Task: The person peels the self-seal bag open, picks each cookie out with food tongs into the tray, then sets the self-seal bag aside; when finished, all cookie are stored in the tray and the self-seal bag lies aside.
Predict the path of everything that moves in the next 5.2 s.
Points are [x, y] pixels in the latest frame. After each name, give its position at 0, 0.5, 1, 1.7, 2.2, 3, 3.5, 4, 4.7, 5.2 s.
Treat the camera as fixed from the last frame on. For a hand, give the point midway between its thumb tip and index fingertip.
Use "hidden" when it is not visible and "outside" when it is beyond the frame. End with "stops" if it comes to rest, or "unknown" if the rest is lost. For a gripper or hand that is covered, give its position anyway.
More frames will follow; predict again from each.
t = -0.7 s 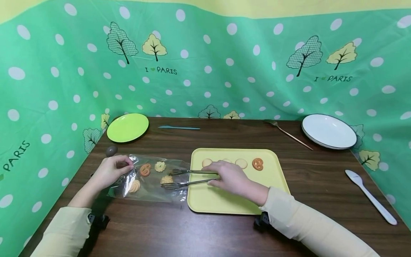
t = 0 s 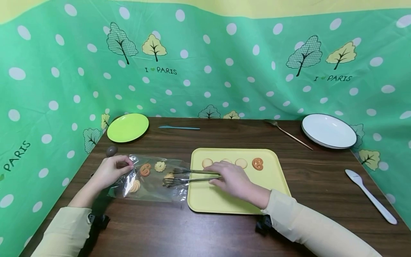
metal food tongs: [198, 176] [200, 176] [201, 176] [237, 181] [234, 180] [190, 174] [185, 170] [185, 170] [186, 168] [206, 170]
flower-shaped golden cookie: [169, 178] [173, 178] [173, 178] [206, 180] stops
pale ridged ring cookie: [160, 166] [160, 166] [160, 166] [160, 166] [160, 166] [160, 166] [160, 166] [159, 169] [160, 169] [179, 168]
right hand: [213, 177] [214, 177] [215, 177] [253, 184] [249, 182] [202, 175] [198, 171] [196, 171] [197, 170] [222, 172]

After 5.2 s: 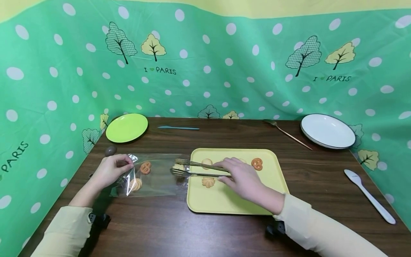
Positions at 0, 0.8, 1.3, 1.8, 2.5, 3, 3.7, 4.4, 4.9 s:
metal food tongs: [205, 171] [256, 182] [252, 180] [213, 170] [177, 167] [173, 165] [174, 165] [199, 169] [240, 174]
pale ridged ring cookie: [178, 168] [226, 178] stops
brown pretzel-shaped cookie: [145, 168] [145, 168] [145, 168] [145, 168] [145, 168] [146, 165] [146, 167] [168, 171] [207, 167]
right hand: [222, 173] [275, 187] [270, 184] [227, 172] [191, 167] [185, 165] [187, 165] [214, 171] [260, 178]

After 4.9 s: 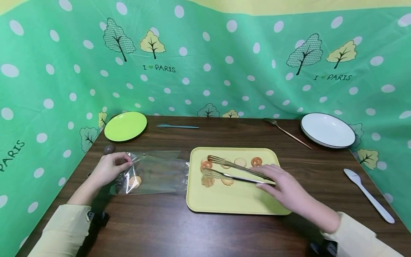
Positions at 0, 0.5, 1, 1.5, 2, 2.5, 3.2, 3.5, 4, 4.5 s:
metal food tongs: [240, 173] [272, 185] [273, 181] [226, 172] [186, 175] [166, 172] [160, 173] [165, 172] [181, 171] [181, 172]
brown pretzel-shaped cookie: [207, 166] [240, 176] [245, 175] stops
round swirl cookie: [135, 181] [135, 181] [135, 181] [135, 181] [135, 181] [135, 181] [132, 181] [137, 179] [153, 177] [154, 178]
right hand: [260, 177] [294, 193] [294, 189] [243, 177] [199, 175] [183, 171] [176, 172] [181, 170] [197, 170] [196, 170]

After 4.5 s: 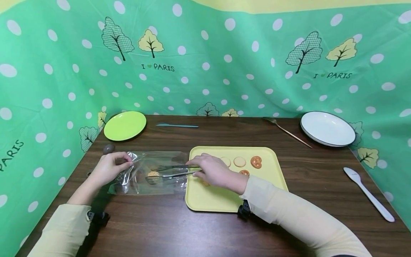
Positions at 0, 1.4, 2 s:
metal food tongs: [180, 171] [289, 183] [291, 187]
round swirl cookie: [153, 177] [255, 176] [258, 178]
right hand: [195, 170] [311, 190] [315, 194]

